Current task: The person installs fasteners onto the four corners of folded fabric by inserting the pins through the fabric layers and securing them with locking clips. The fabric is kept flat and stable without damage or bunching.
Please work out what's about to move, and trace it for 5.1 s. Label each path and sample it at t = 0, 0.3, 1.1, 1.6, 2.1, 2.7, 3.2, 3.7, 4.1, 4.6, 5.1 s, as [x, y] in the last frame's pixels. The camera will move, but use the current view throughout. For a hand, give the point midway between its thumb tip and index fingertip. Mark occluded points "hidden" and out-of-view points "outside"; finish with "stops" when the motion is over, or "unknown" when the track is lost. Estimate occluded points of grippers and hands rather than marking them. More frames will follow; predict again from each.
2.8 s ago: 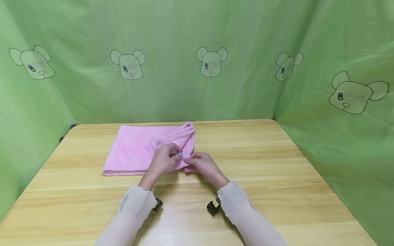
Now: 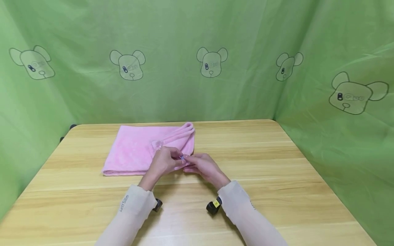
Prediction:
blue round fastener: [183, 159] [183, 161] [184, 168] stops
blue round fastener: hidden hidden hidden hidden hidden hidden hidden hidden [180, 154] [185, 157] [188, 157]
left hand: [194, 160] [195, 162] [189, 157] [166, 140] [166, 146] [171, 148] [183, 148] [194, 156] [192, 156] [195, 159] [197, 158]
right hand: [193, 158] [193, 161] [198, 165] [198, 165] [198, 165] [199, 165] [199, 165] [203, 159] [203, 150] [204, 152] [201, 156]

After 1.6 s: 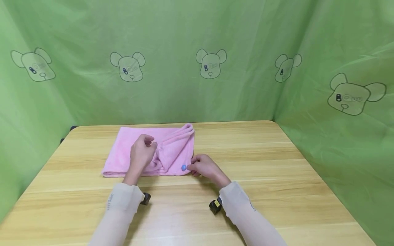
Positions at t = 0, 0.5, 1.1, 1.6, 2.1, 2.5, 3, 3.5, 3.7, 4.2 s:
blue round fastener: hidden hidden hidden hidden hidden [180, 155] [184, 158] [187, 158] stops
left hand: [165, 141] [165, 147] [170, 149] [182, 148] [193, 157] [192, 157] [194, 160] [196, 159] [196, 161] [196, 162]
right hand: [197, 166] [198, 166] [198, 166] [198, 166] [202, 160] [203, 151] [203, 153] [200, 156] stops

